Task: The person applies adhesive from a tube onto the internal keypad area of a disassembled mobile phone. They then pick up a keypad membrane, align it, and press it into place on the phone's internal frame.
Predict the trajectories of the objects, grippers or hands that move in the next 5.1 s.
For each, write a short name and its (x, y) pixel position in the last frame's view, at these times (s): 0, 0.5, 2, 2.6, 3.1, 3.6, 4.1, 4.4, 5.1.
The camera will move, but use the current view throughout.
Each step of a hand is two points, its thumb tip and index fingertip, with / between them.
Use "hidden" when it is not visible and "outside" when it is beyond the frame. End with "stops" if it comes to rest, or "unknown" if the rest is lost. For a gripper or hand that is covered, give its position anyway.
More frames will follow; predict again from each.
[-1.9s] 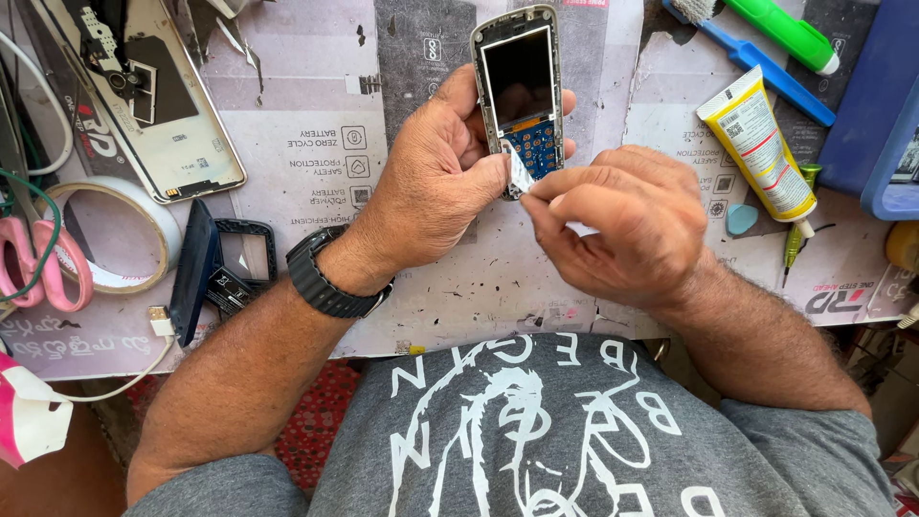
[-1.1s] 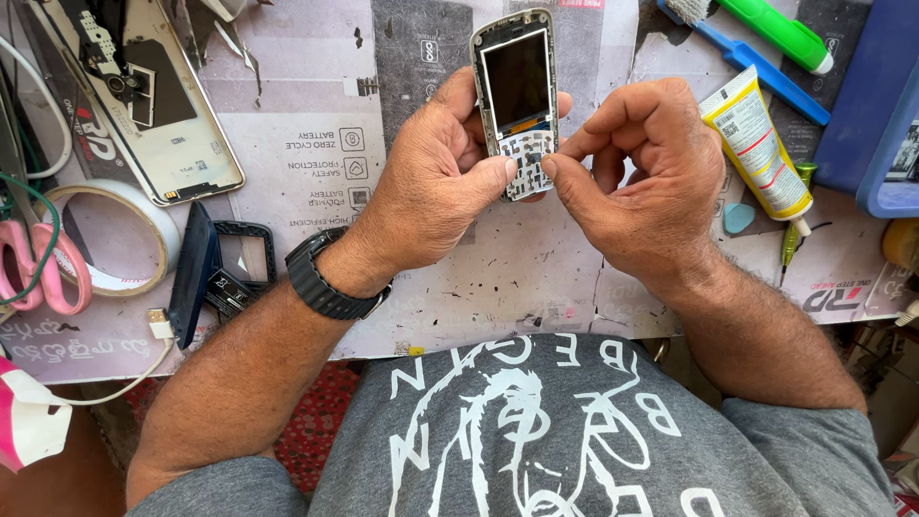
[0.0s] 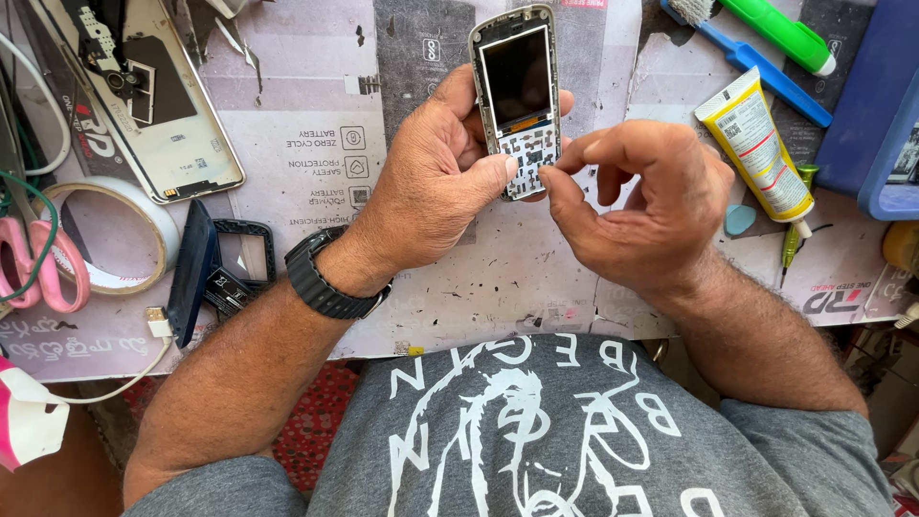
disassembled keypad phone: (515, 101) (509, 100) (509, 96) (509, 94) (513, 100) (514, 105) (506, 115) (500, 115) (499, 119)
left hand: (503, 163)/(529, 77) (505, 159)/(530, 67) (503, 158)/(523, 75) (501, 161)/(520, 75) (504, 167)/(522, 81) (501, 171)/(521, 87) (509, 185)/(512, 101) (501, 180)/(504, 96) (496, 181)/(503, 102)
right hand: (547, 165)/(601, 148) (570, 147)/(602, 116) (546, 163)/(561, 134) (550, 155)/(617, 118) (556, 154)/(621, 115) (556, 156)/(623, 115) (556, 167)/(638, 116) (550, 163)/(626, 109) (548, 168)/(623, 112)

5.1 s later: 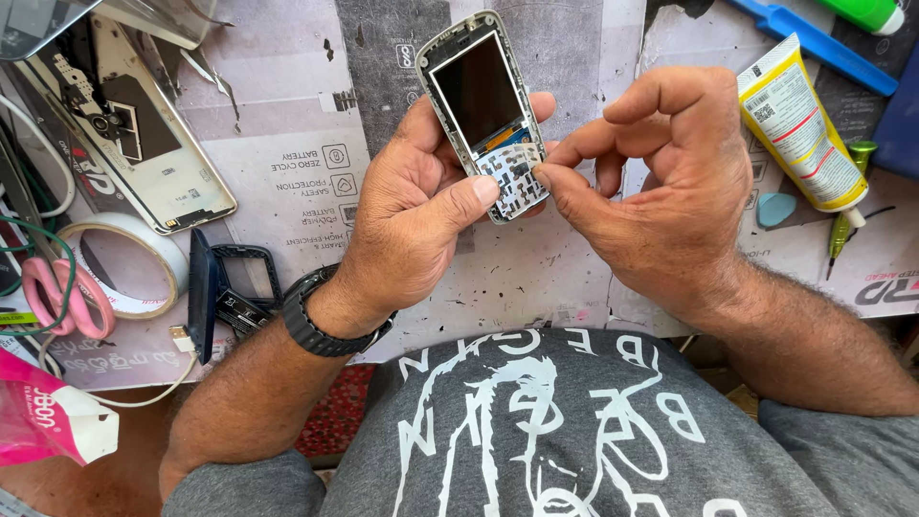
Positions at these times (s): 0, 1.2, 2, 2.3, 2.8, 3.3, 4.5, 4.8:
left hand: (484, 185)/(491, 95) (467, 176)/(503, 95) (471, 177)/(504, 99) (486, 182)/(505, 98) (490, 178)/(497, 99) (492, 182)/(498, 99) (443, 127)/(487, 79) (445, 144)/(499, 86)
right hand: (546, 166)/(625, 104) (545, 180)/(621, 113) (553, 170)/(622, 100) (552, 168)/(621, 104) (533, 181)/(590, 161) (549, 170)/(624, 127) (538, 261)/(596, 186) (552, 179)/(614, 105)

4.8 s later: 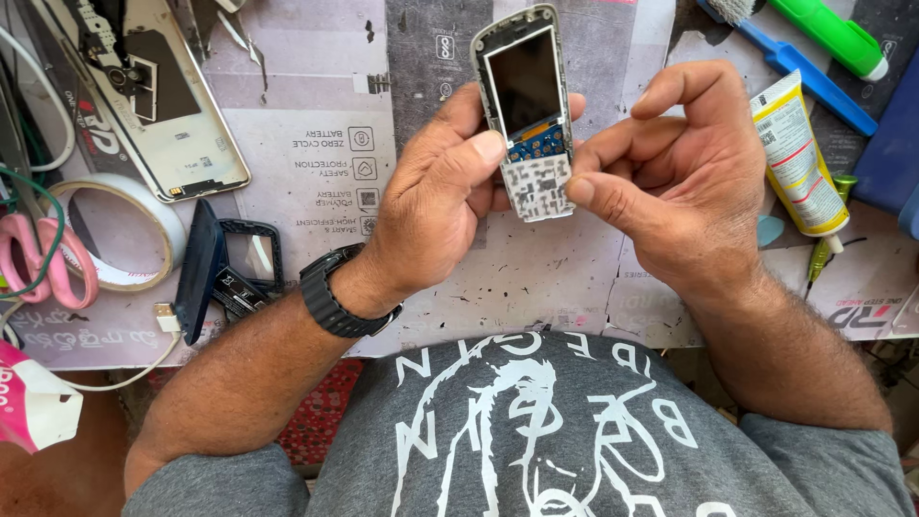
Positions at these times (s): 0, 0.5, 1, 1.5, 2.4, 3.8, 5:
white keypad membrane: (538, 188) (546, 177) stops
left hand: (484, 138)/(537, 86) (497, 179)/(544, 92) (498, 179)/(545, 92) (501, 181)/(546, 94) (503, 184)/(544, 97) (520, 183)/(541, 105) (519, 182)/(540, 101)
right hand: (581, 181)/(649, 114) (586, 165)/(661, 104) (587, 161)/(666, 90) (591, 157)/(668, 91) (590, 164)/(665, 96) (585, 161)/(660, 99) (579, 169)/(670, 119)

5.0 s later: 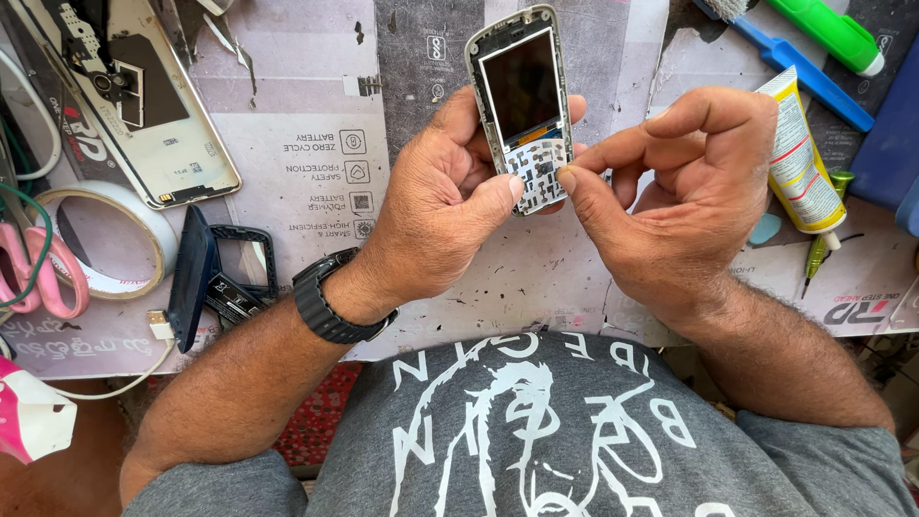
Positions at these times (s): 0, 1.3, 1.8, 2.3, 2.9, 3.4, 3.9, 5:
right hand: (572, 167)/(663, 117) (566, 164)/(656, 115) (566, 164)/(654, 119) (565, 166)/(651, 114) (563, 167)/(648, 116) stops

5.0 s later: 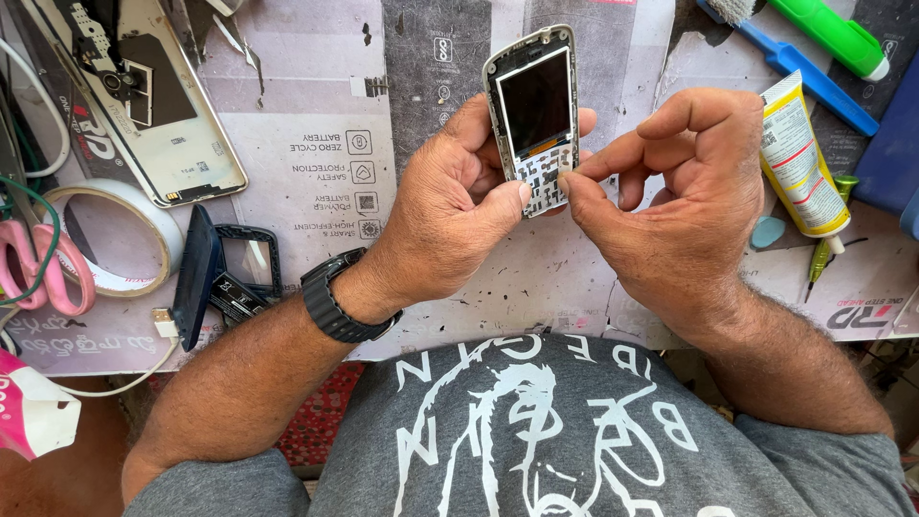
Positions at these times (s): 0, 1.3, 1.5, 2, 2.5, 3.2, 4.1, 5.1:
disassembled keypad phone: (534, 119) (520, 96) (527, 99) (525, 98) (521, 91) (539, 97) (534, 80) (536, 66)
white keypad membrane: (546, 180) (539, 163) (541, 163) (541, 165) (538, 162) (552, 167) (543, 159) (549, 150)
left hand: (520, 188)/(546, 106) (507, 167)/(540, 66) (517, 174)/(547, 66) (523, 160)/(556, 78) (521, 149)/(559, 68) (536, 146)/(579, 51) (519, 130)/(571, 33) (537, 110)/(563, 46)
right hand: (570, 174)/(654, 125) (573, 177)/(603, 131) (566, 182)/(596, 131) (559, 141)/(577, 138) (561, 127)/(576, 140) (571, 120)/(578, 122) (551, 112)/(573, 119) (571, 106)/(571, 102)

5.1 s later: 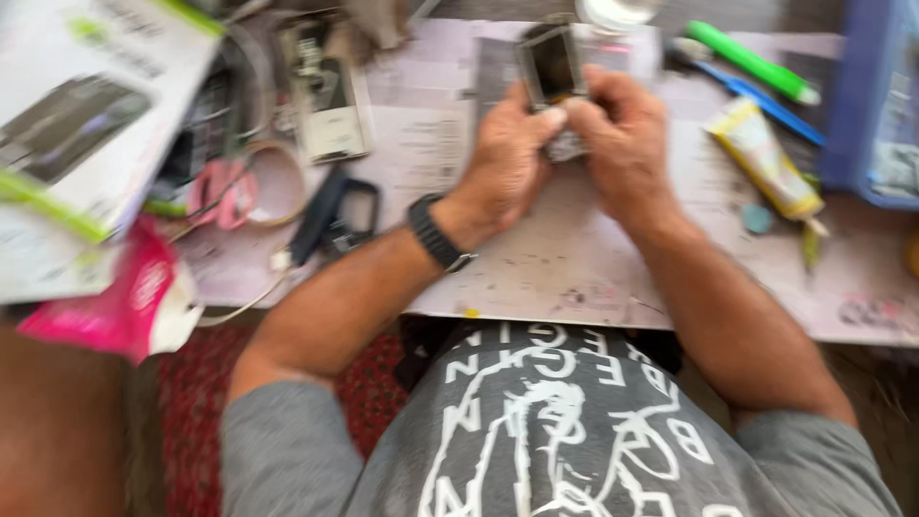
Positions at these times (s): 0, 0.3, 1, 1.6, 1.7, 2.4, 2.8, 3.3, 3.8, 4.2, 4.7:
disassembled keypad phone: (554, 86) (568, 60) (574, 73) (570, 124) (566, 126) (560, 123) (560, 120) (561, 116) (560, 115) (564, 105) (567, 107)
white keypad membrane: (564, 138) (573, 111) (580, 124) (575, 137) (573, 138) (566, 138) (563, 135) (566, 132) (568, 132) (571, 142) (577, 146)
left hand: (556, 113)/(569, 79) (564, 81)/(582, 54) (564, 86)/(565, 77) (556, 118)/(568, 111) (555, 120)/(566, 113) (547, 119)/(561, 111) (548, 116)/(561, 109) (543, 111)/(564, 101) (547, 116)/(562, 105) (559, 122)/(577, 87) (562, 132)/(581, 96)
right hand: (575, 104)/(575, 104) (584, 79)/(581, 78) (581, 92)/(583, 88) (569, 161)/(574, 121) (570, 161)/(573, 124) (584, 152)/(574, 125) (583, 149)/(574, 126) (577, 169)/(566, 115) (582, 159)/(570, 111) (576, 126)/(577, 121) (586, 119)/(586, 123)

